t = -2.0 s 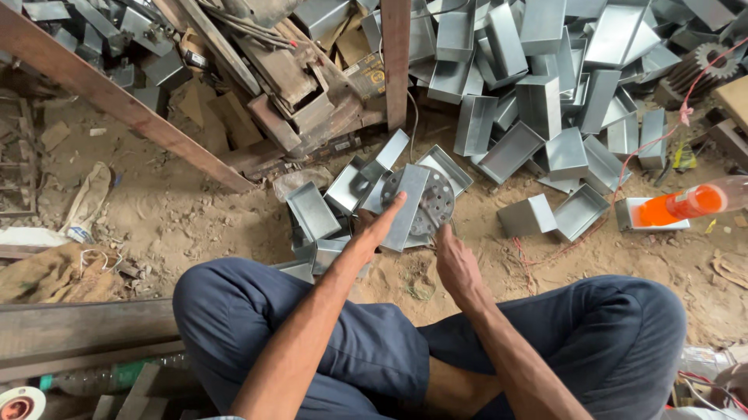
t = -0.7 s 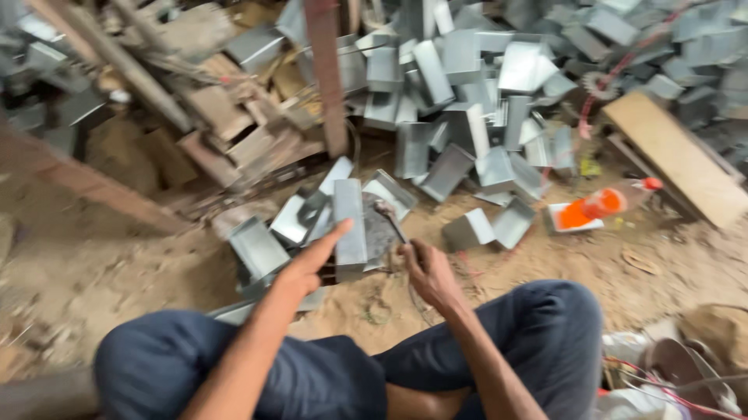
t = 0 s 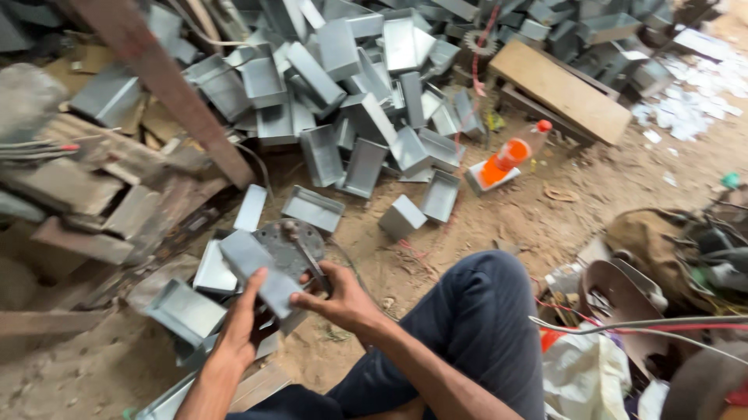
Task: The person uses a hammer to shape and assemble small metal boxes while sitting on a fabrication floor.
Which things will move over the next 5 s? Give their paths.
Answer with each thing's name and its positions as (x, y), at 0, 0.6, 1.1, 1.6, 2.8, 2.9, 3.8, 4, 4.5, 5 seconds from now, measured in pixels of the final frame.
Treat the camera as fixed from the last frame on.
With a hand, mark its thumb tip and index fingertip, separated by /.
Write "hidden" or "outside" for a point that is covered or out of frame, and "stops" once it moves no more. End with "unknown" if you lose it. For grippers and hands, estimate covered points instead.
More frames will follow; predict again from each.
small galvanized metal box: (259, 272) (295, 279) (307, 283) (275, 269) (274, 266) (269, 269) (268, 267) (272, 265) (268, 262) (283, 261)
small ball-peen hammer: (313, 264) (343, 261) (347, 256) (339, 257) (338, 246) (339, 243) (338, 244) (333, 248) (325, 248) (307, 249)
left hand: (261, 272)/(275, 279) (274, 272)/(252, 258) (326, 325)/(305, 253) (300, 297)/(248, 242) (304, 293)/(252, 238) (302, 299)/(247, 238) (288, 301)/(239, 237) (291, 300)/(242, 237) (293, 292)/(244, 233) (305, 294)/(256, 238)
right hand: (291, 300)/(304, 283) (310, 272)/(326, 259) (316, 265)/(330, 255) (306, 278)/(321, 258) (330, 255)/(329, 252) (336, 254)/(336, 245) (335, 253)/(325, 216) (328, 256)/(319, 220) (328, 259)/(314, 225) (307, 262)/(287, 227)

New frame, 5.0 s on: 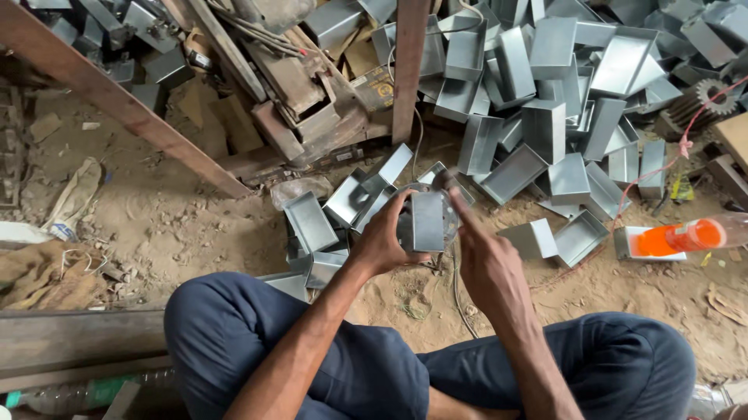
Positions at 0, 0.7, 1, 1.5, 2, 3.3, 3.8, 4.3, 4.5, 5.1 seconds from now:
small galvanized metal box: (427, 222) (430, 225) (432, 227) (431, 224) (431, 225) (433, 224) (432, 228) (433, 223) (432, 220) (394, 246)
small ball-peen hammer: (466, 222) (477, 223) (472, 226) (470, 229) (470, 230) (473, 222) (486, 218) (462, 222) (491, 231) (474, 236)
left hand: (432, 260)/(414, 190) (431, 261)/(414, 190) (430, 267)/(412, 193) (434, 268)/(414, 192) (436, 269)/(414, 193) (437, 266)/(412, 194) (434, 268)/(415, 195) (430, 266)/(410, 194) (432, 263)/(410, 192) (403, 224)/(387, 208)
right hand: (461, 233)/(460, 194) (469, 234)/(469, 191) (464, 238)/(461, 197) (464, 243)/(463, 202) (464, 243)/(462, 203) (469, 236)/(466, 197) (478, 227)/(478, 185) (456, 235)/(453, 189) (481, 235)/(485, 195) (470, 248)/(471, 210)

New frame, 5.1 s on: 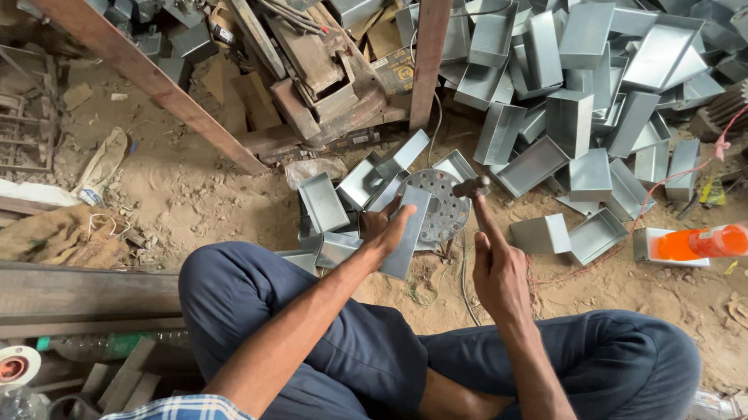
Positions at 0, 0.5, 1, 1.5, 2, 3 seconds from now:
small galvanized metal box: (404, 232) (404, 233) (406, 232) (407, 232) (406, 225) (441, 211)
small ball-peen hammer: (485, 224) (459, 217) (451, 214) (478, 217) (476, 222) (466, 225)
left hand: (414, 210)/(400, 194) (414, 205)/(404, 194) (410, 213)/(408, 206) (416, 211)/(414, 209) (413, 201)/(389, 197) (443, 240)/(421, 170)
right hand: (480, 235)/(484, 197) (455, 225)/(454, 190) (446, 219)/(446, 185) (471, 223)/(479, 189) (469, 230)/(484, 193) (467, 241)/(471, 216)

